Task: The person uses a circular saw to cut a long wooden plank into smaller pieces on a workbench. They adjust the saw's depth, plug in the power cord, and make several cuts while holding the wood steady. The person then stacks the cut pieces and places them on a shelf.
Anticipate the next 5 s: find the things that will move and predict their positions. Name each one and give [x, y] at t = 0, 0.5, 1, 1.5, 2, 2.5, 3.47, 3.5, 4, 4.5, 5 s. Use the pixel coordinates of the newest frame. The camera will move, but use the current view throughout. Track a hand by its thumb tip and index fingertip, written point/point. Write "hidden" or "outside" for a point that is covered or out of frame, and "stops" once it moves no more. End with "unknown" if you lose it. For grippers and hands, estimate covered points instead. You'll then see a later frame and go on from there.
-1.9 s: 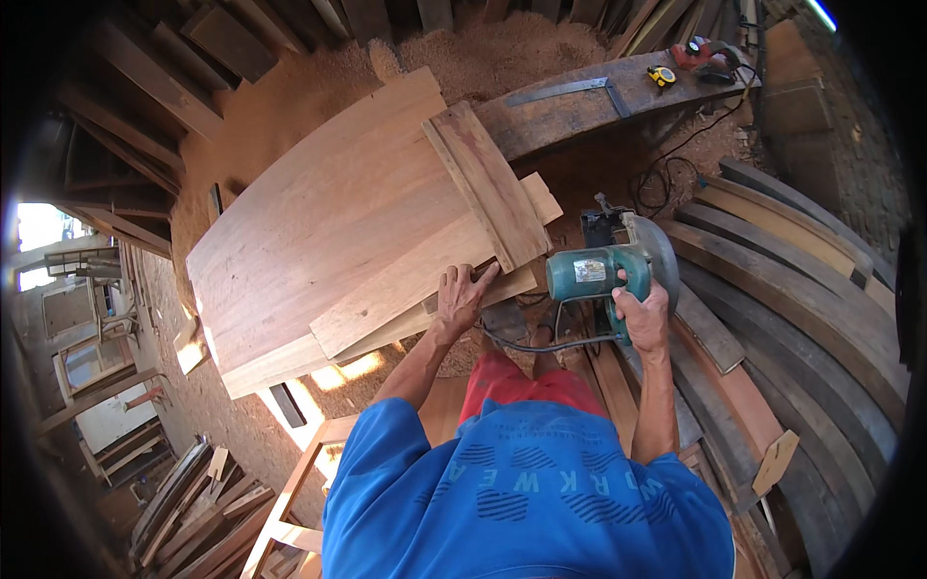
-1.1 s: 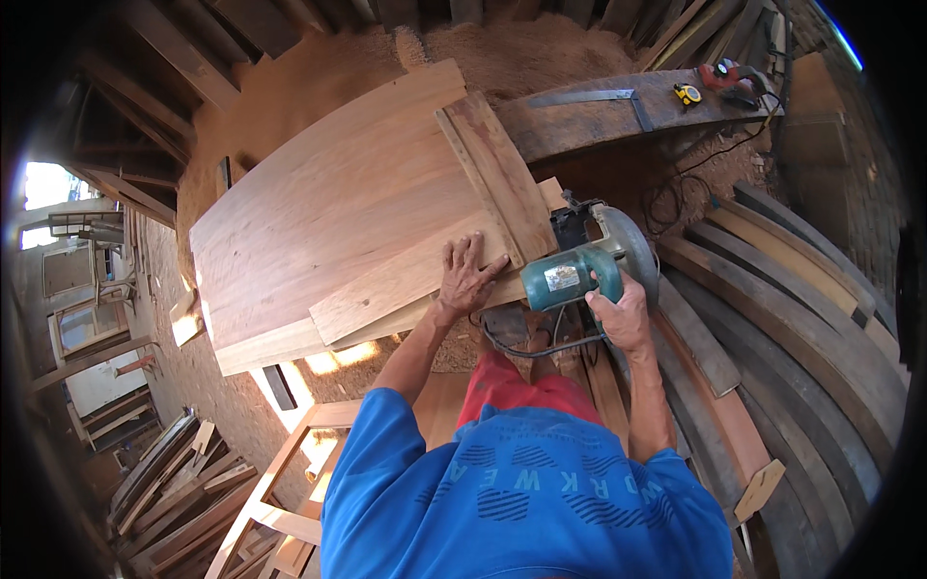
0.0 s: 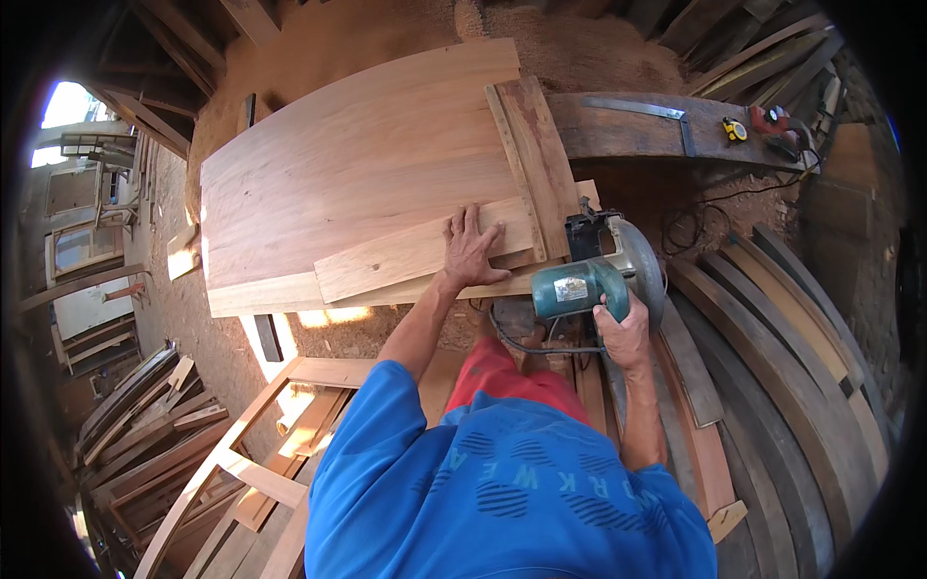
teal circular saw: [601, 281] [588, 280] [576, 270] [572, 266] [569, 252] [565, 238] [555, 209] [555, 208] [591, 209] [648, 316] [626, 316]
wooden T-shaped saw guide: [535, 166] [531, 164] [531, 158] [530, 156] [529, 151] [529, 148] [523, 133] [523, 132] [524, 139] [489, 155] [323, 160]
left hand: [505, 275]/[500, 223] [503, 275]/[499, 226] [505, 275]/[500, 228] [503, 273]/[501, 228] [500, 270]/[502, 227] [499, 275]/[504, 228] [501, 278]/[498, 219] [501, 278]/[497, 220] [498, 278]/[493, 227] [432, 248]/[443, 229] [361, 254]/[336, 220]
right hand: [598, 307]/[603, 302] [584, 312]/[590, 302] [570, 306]/[573, 291] [564, 302]/[571, 295] [564, 285]/[563, 270] [557, 267]/[563, 260] [548, 234]/[547, 219] [546, 233]/[546, 218] [587, 230]/[589, 215] [647, 325]/[650, 320] [638, 323]/[637, 320]

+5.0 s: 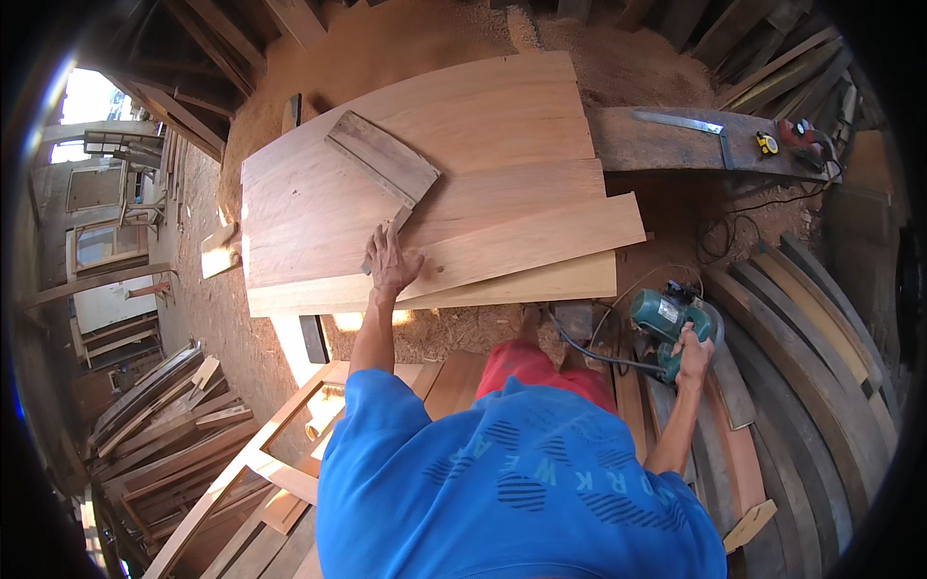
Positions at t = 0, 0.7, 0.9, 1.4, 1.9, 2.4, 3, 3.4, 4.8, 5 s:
teal circular saw: [676, 320] [676, 324] [675, 322] [676, 328] [675, 331] [673, 331] [675, 329] [689, 323] [682, 230] [680, 228]
wooden T-shaped saw guide: [384, 161] [384, 156] [384, 156] [384, 156] [384, 156] [385, 146] [534, 126] [551, 112] [589, 124] [588, 124]
light wooden plank: [510, 246] [516, 247] [520, 242] [580, 160] [586, 144] [586, 144] [586, 144] [594, 144] [631, 157] [631, 156]
left hand: [420, 257]/[396, 221] [475, 298]/[477, 238] [480, 279]/[487, 230] [553, 194]/[563, 154] [474, 196]/[448, 165] [406, 223]/[395, 201] [500, 223]/[521, 199] [517, 187]/[542, 163] [567, 206]/[571, 166] [558, 212]/[571, 184]
right hand: [687, 327]/[686, 324] [684, 331]/[683, 330] [684, 331]/[684, 330] [682, 336]/[681, 335] [682, 340]/[682, 339] [683, 338]/[681, 337] [684, 340]/[683, 339] [694, 340]/[697, 334] [685, 255]/[688, 245] [682, 253]/[686, 244]

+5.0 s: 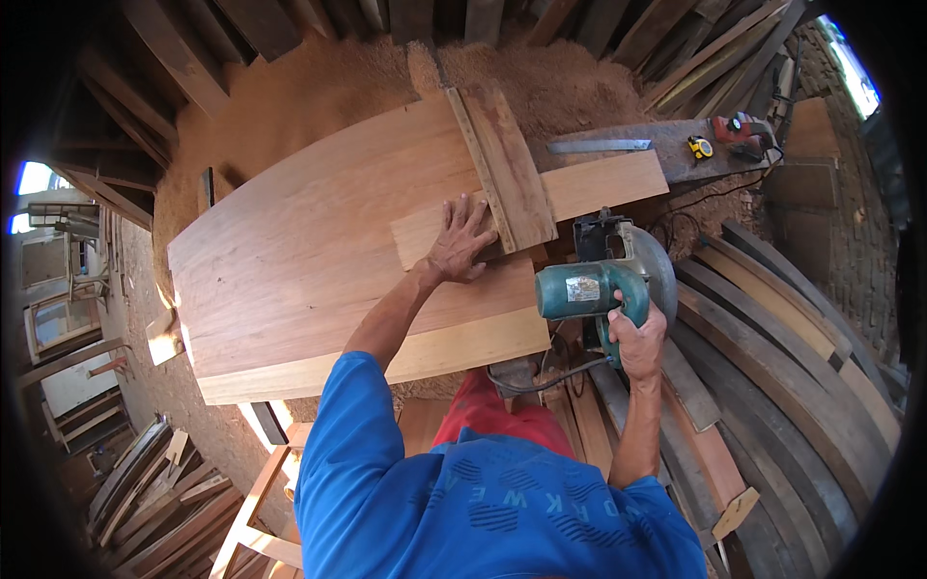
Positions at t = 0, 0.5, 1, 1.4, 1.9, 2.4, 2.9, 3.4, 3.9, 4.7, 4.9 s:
teal circular saw: [610, 282] [597, 271] [579, 270] [578, 272] [579, 276] [573, 270] [554, 265] [539, 254] [536, 239] [529, 213] [527, 208]
wooden T-shaped saw guide: [501, 169] [505, 168] [505, 166] [502, 165] [509, 163] [507, 164] [504, 159] [501, 150] [499, 146] [496, 134] [492, 129]
light wooden plank: [552, 195] [556, 193] [557, 191] [554, 192] [555, 198] [553, 193] [554, 192] [558, 191] [564, 184] [598, 187] [599, 186]
left hand: [480, 267]/[491, 236] [487, 268]/[499, 236] [479, 268]/[497, 244] [475, 271]/[489, 235] [472, 262]/[469, 210] [473, 261]/[473, 216] [477, 265]/[475, 220] [481, 258]/[474, 222] [473, 257]/[474, 221] [475, 266]/[475, 216] [478, 266]/[471, 210]
right hand: [613, 311]/[618, 297] [595, 300]/[598, 285] [577, 297]/[581, 281] [576, 298]/[580, 284] [575, 303]/[577, 292] [571, 297]/[577, 292] [553, 295]/[558, 288] [537, 287]/[540, 278] [533, 268]/[536, 260] [523, 237]/[529, 234] [524, 232]/[523, 222]

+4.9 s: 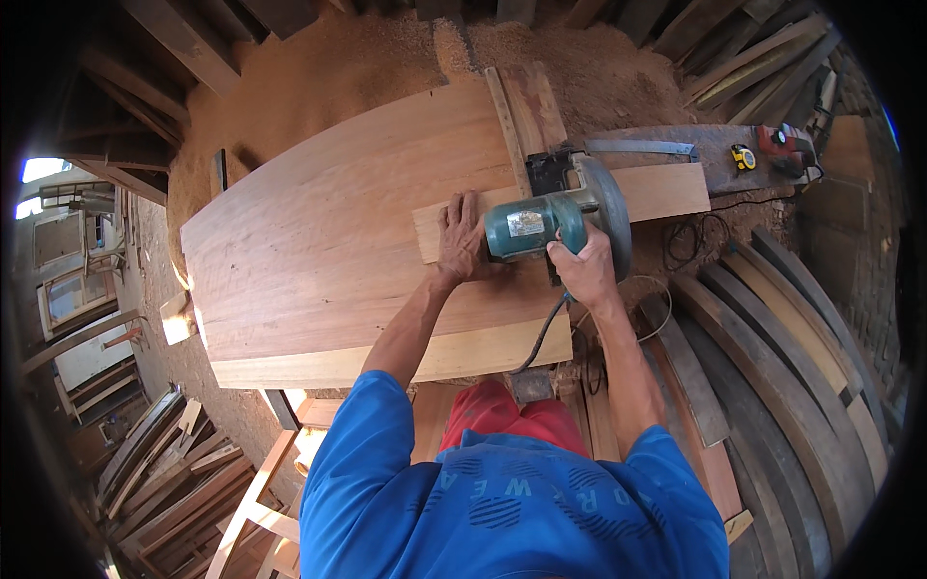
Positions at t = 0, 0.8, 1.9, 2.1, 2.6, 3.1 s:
teal circular saw: [561, 217] [555, 182] [640, 382] [622, 414] [597, 430] [604, 425]
wooden T-shaped saw guide: [527, 123] [523, 111] [536, 162] [533, 162] [516, 145] [369, 150]
short light wooden board: hidden [471, 228] [467, 216] [467, 216] [525, 205] [518, 201]
left hand: [503, 267]/[499, 208] [502, 266]/[491, 199] [482, 257]/[495, 221] [472, 251]/[486, 224] [452, 223]/[459, 203] [460, 238]/[459, 176]
right hand: [556, 244]/[556, 232] [542, 201]/[547, 194] [633, 393]/[635, 384] [621, 417]/[622, 410] [596, 432]/[600, 426] [602, 427]/[607, 421]

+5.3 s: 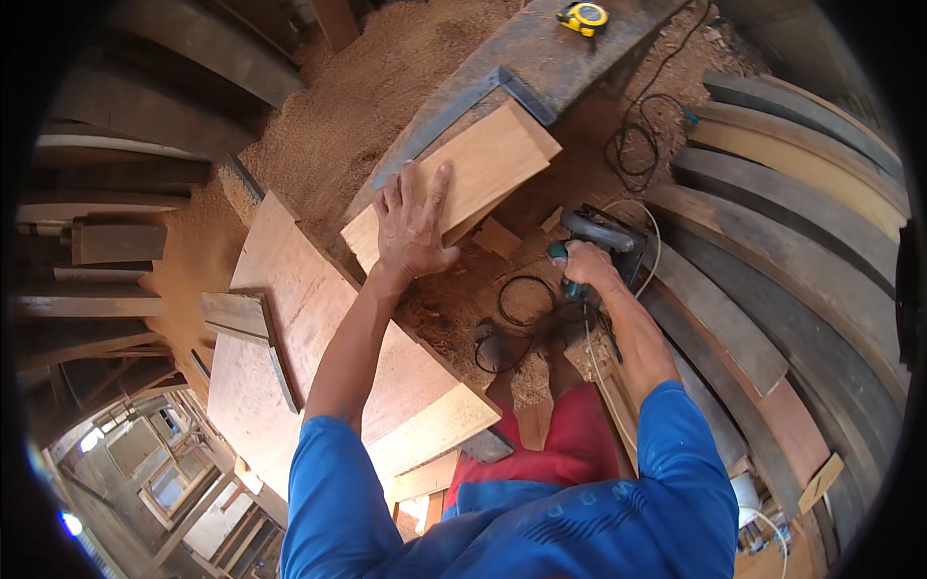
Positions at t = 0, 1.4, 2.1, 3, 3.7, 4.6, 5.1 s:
teal circular saw: [600, 249] hidden hidden hidden hidden [566, 199] [566, 199]
short light wooden board: [449, 188] [491, 178] [479, 179] [446, 190] [446, 179] stops
small wooden offcuts: [497, 237] hidden hidden [631, 329] [167, 446] hidden hidden
left hand: [450, 245]/[447, 164] [458, 250]/[441, 168] [458, 251]/[446, 165] [477, 252]/[447, 175] [471, 440]/[453, 409] [471, 372]/[438, 327] [466, 379]/[418, 332]

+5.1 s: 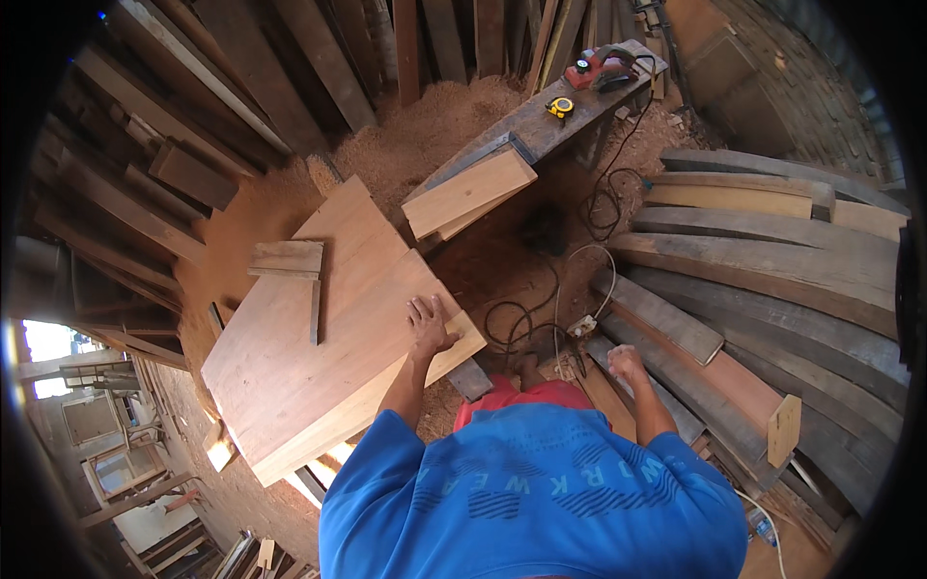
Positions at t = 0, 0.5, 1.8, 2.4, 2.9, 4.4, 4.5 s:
light wooden plank: [478, 214] [478, 214] [478, 214] [478, 214] [478, 214] [490, 136] [507, 131]
short light wooden board: [468, 193] [468, 193] [479, 193] [469, 171] [458, 183] [505, 122] [521, 115]
left hand: [461, 336]/[432, 294] [459, 335]/[430, 293] [474, 227]/[467, 181] [471, 184]/[476, 173] [453, 192]/[466, 199] [503, 145]/[499, 130] [519, 139]/[512, 124]
right hand: [610, 353]/[609, 357] [617, 362]/[614, 364] [631, 283]/[627, 288] [588, 226]/[586, 234] [566, 213]/[574, 214] [500, 195]/[520, 186] [504, 183]/[526, 171]

